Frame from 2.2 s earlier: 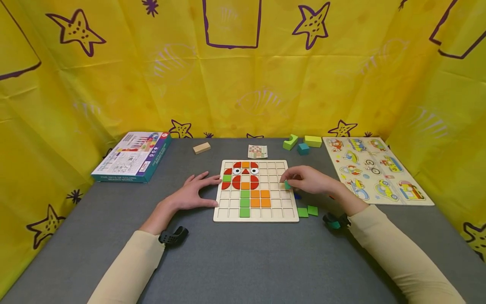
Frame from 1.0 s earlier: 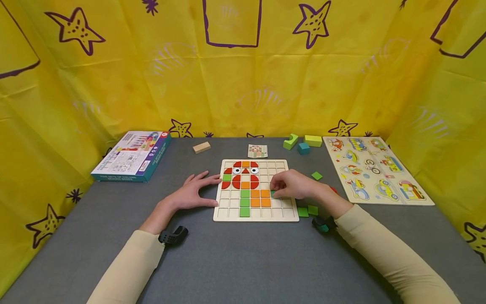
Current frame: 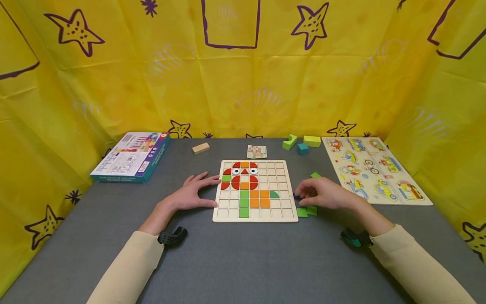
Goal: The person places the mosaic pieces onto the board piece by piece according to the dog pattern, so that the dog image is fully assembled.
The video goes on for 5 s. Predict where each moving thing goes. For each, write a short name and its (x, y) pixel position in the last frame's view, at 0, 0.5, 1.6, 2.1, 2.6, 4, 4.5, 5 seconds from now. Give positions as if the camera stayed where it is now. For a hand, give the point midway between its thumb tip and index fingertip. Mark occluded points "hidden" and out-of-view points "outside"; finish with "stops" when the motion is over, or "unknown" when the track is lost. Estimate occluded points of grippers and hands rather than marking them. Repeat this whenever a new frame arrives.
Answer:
green square tile: (301, 212) (302, 211) (277, 199) (278, 201) stops
green square tile: (312, 211) (312, 211) (312, 211) (312, 211) (312, 211) (311, 211) (299, 205) (278, 208)
right hand: (297, 202) (300, 216) (273, 198) (276, 205) (272, 205) (309, 214) (297, 206) (275, 209)

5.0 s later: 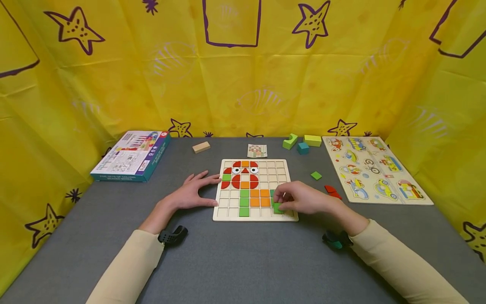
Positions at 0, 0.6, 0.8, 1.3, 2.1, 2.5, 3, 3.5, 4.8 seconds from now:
red quarter-circle tile: (330, 188) (330, 188) (330, 188) (329, 188) (329, 188) (328, 186) (307, 178) (276, 170) (262, 171)
right hand: (276, 208) (274, 213) (275, 208) (293, 184) (326, 189) (325, 190) (303, 177) (273, 169) (266, 166)

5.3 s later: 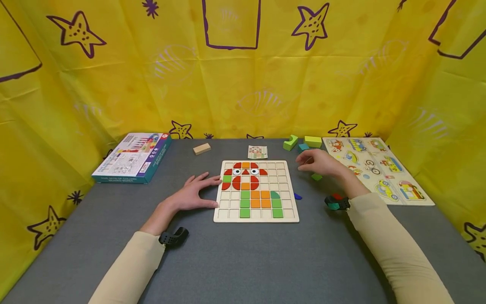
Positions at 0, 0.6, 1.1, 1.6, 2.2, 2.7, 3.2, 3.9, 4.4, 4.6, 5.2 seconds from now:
green square tile: (317, 177) (315, 176) (307, 176) (273, 173) (263, 178) stops
red quarter-circle tile: (337, 197) (337, 197) (337, 197) (337, 197) (337, 197) (337, 197) (337, 197) (334, 195) (328, 196) (311, 192) (272, 183)
right hand: (296, 166) (312, 177) (305, 174) (271, 172) (260, 177) (268, 173) (310, 177) (330, 197) (325, 196) (308, 191) (268, 182)

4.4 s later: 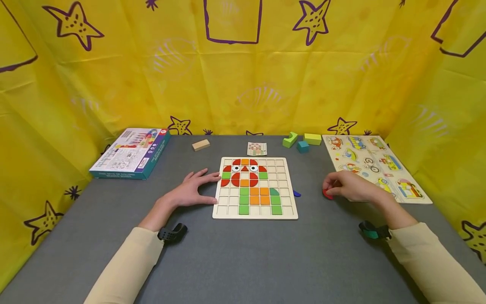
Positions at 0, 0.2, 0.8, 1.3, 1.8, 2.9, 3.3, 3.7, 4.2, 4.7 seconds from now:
red quarter-circle tile: (327, 193) (311, 189) (272, 180) (265, 182) stops
right hand: (324, 194) (308, 188) (268, 179) (261, 181) (260, 183) (270, 182) (285, 185) (296, 195) stops

